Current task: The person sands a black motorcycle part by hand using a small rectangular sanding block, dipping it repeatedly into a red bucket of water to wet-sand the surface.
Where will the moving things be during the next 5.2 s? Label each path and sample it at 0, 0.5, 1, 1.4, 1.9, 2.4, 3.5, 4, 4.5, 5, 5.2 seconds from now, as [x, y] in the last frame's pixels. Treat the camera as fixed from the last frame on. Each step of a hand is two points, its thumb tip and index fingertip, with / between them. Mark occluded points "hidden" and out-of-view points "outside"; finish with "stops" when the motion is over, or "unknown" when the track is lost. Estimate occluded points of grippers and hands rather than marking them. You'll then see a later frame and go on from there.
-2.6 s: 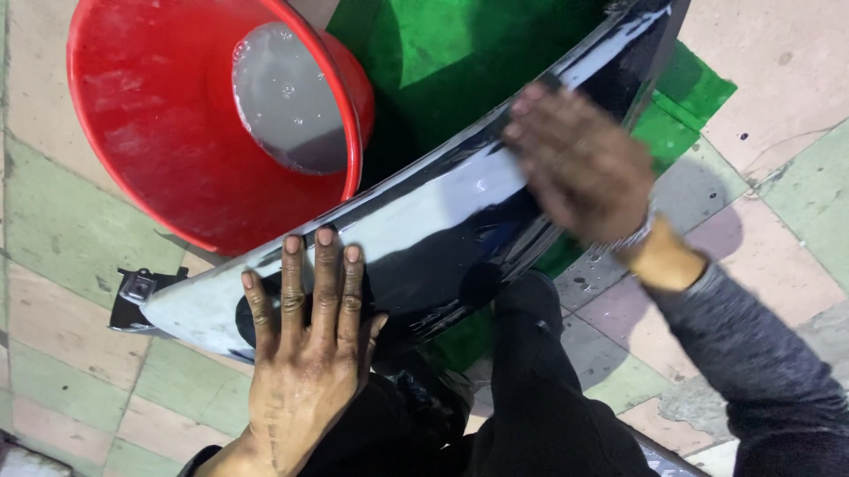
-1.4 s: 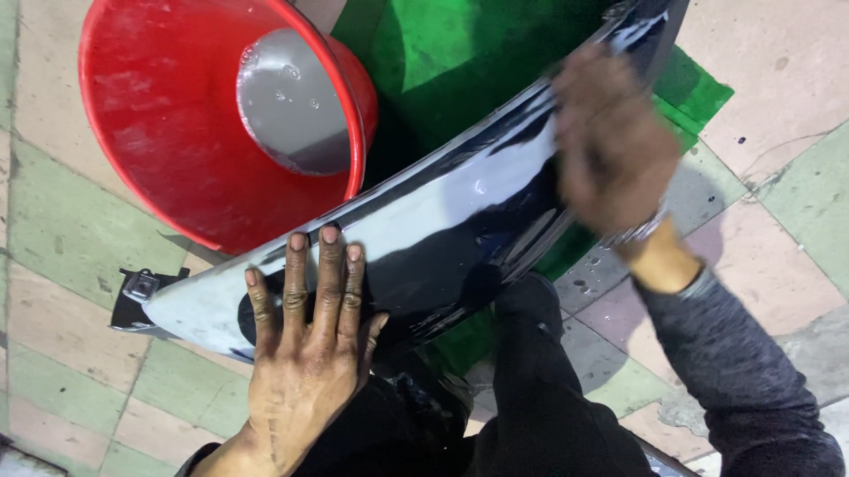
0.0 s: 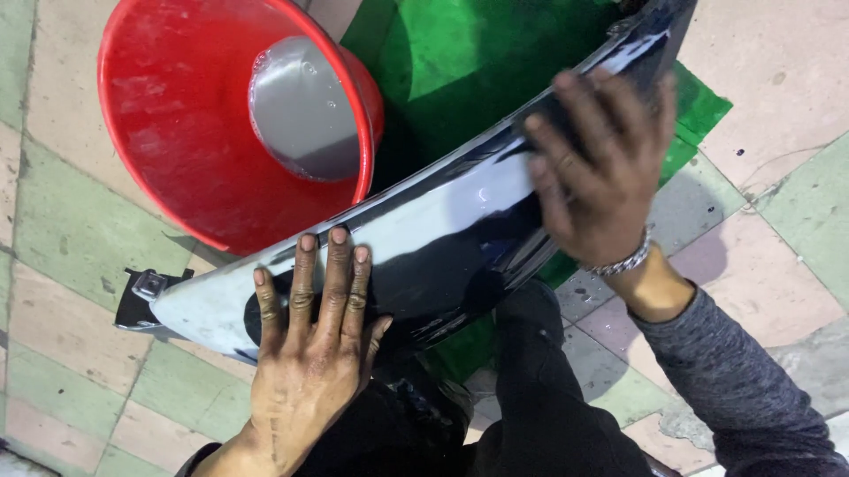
small dark rectangular sanding block: [554, 114] [623, 70] [534, 139] [558, 111] [541, 126] [510, 139] hidden [629, 49] [569, 93] [611, 58] [576, 89]
right hand: [521, 159]/[535, 111] [578, 109]/[574, 75] [521, 170]/[513, 127] [539, 145]/[538, 104] [536, 173]/[533, 136] [510, 174]/[499, 149] [581, 108]/[568, 88] [622, 70]/[610, 64] [576, 109]/[565, 113] [606, 76]/[596, 82] [582, 103]/[572, 100]

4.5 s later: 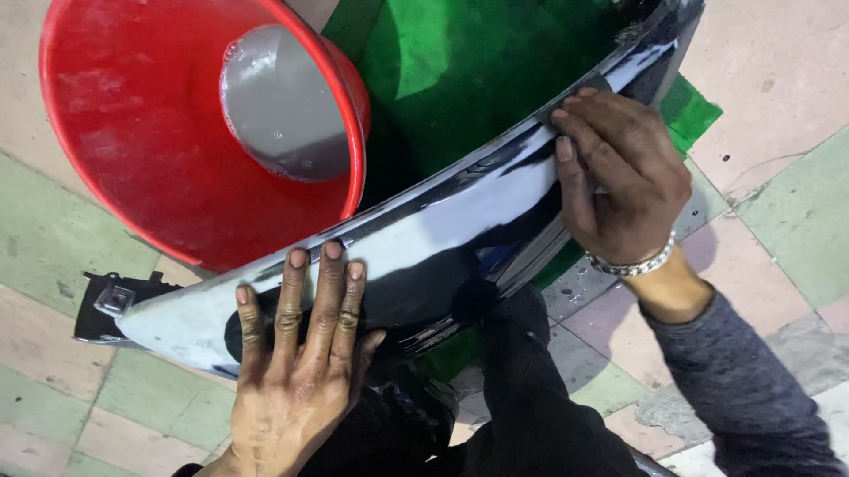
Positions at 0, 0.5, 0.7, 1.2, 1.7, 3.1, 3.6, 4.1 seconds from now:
small dark rectangular sanding block: [573, 105] [619, 70] [581, 102] [594, 92] [583, 99] hidden hidden hidden
right hand: [581, 123]/[568, 126] [613, 89]/[602, 95] [587, 117]/[576, 112] [594, 113]/[585, 99] [594, 113]/[577, 108] [606, 99]/[591, 90] [609, 101]/[595, 100] [599, 109]/[593, 115]

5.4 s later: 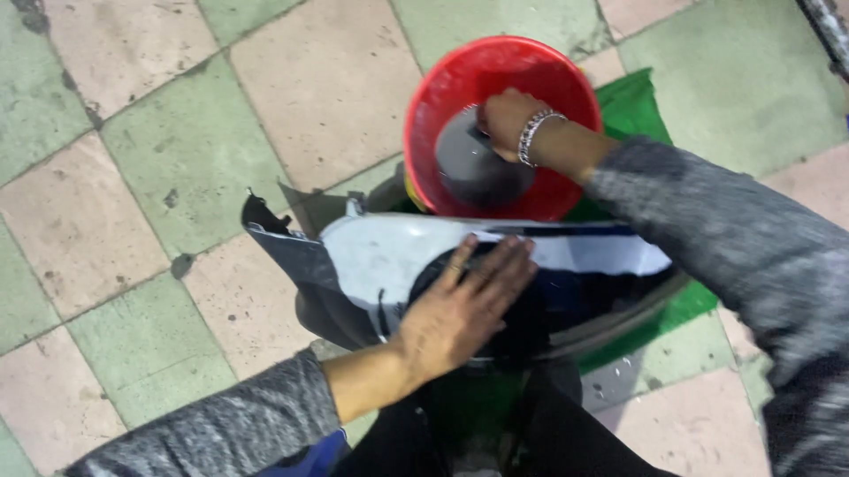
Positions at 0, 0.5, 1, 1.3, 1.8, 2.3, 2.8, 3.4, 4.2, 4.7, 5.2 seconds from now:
small dark rectangular sanding block: [483, 121] [476, 138] [665, 214] [697, 239] [702, 216] [685, 210] [657, 213] [700, 204] [718, 209] [701, 210] [678, 209]
left hand: [505, 327]/[537, 267] [499, 330]/[529, 266] [514, 322]/[548, 265] [528, 320]/[556, 264] [522, 316]/[549, 261] [528, 324]/[543, 264] [531, 319]/[544, 262] [533, 319]/[547, 261] [527, 327]/[541, 265] stops
right hand: [488, 129]/[490, 138] [474, 160]/[466, 149] [675, 260]/[659, 232] [693, 252]/[696, 239] [687, 229]/[694, 213] [679, 230]/[686, 219] [652, 232]/[652, 225] [681, 221]/[688, 212] [701, 231]/[715, 227] [686, 222]/[686, 222] [676, 221]/[680, 231]

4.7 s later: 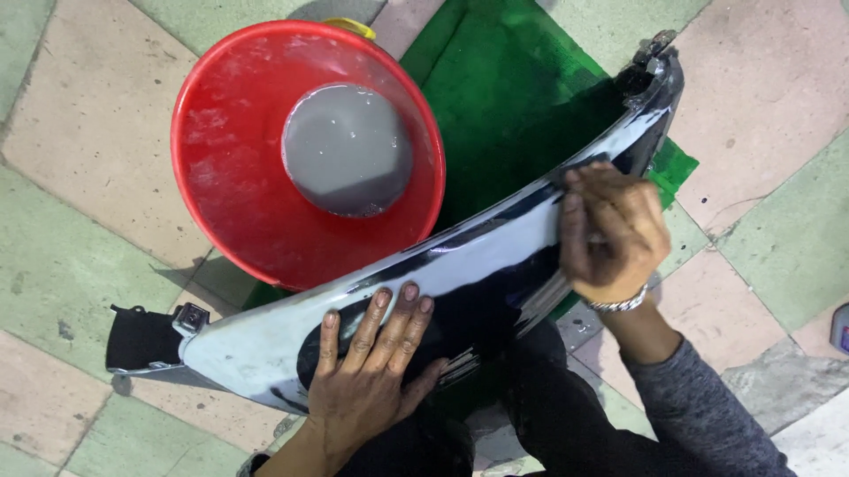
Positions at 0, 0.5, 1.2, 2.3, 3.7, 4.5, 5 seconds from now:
small dark rectangular sanding block: [582, 174] [553, 185] [610, 143] [533, 186] [565, 171] [536, 190] [546, 185]
right hand: [569, 196]/[569, 195] [557, 199]/[562, 215] [603, 172]/[601, 189] [533, 209]/[530, 206] [573, 196]/[574, 204] [553, 206]/[549, 209] [560, 202]/[553, 204]

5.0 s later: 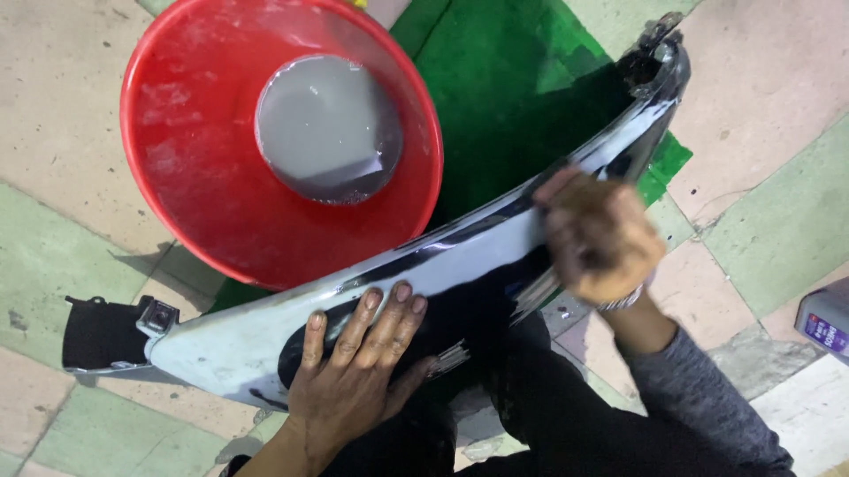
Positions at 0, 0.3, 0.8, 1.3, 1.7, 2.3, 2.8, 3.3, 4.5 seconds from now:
small dark rectangular sanding block: [550, 184] [524, 206] [544, 191] [548, 192] [559, 182] [614, 135] [622, 127] [628, 140] [621, 129]
right hand: [566, 204]/[557, 205] [542, 235]/[541, 239] [543, 218]/[539, 212] [565, 204]/[565, 216] [570, 198]/[565, 204] [618, 147]/[612, 164] [617, 156]/[614, 170] [623, 162]/[615, 178] [634, 140]/[620, 167]

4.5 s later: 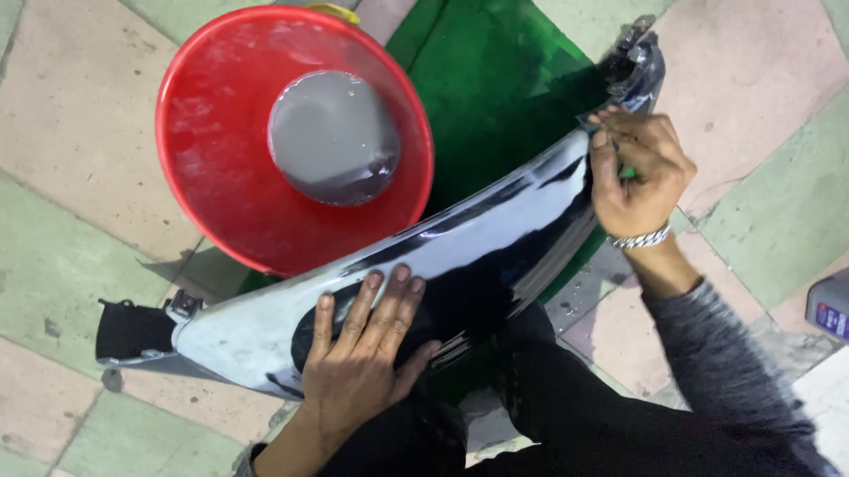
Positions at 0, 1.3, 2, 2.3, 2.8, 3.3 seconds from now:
small dark rectangular sanding block: [597, 122] [438, 290] [319, 122] [330, 161] [352, 234] [360, 296]
left hand: [437, 341]/[422, 278] [431, 395]/[408, 339] [310, 157]/[320, 146] [355, 122]/[356, 116] [348, 263]/[349, 259] [384, 324]/[376, 274]
right hand: [608, 131]/[599, 157] [438, 306]/[435, 316] [476, 382]/[466, 354] [530, 392]/[530, 372] [543, 250]/[569, 183] [539, 215]/[542, 149]

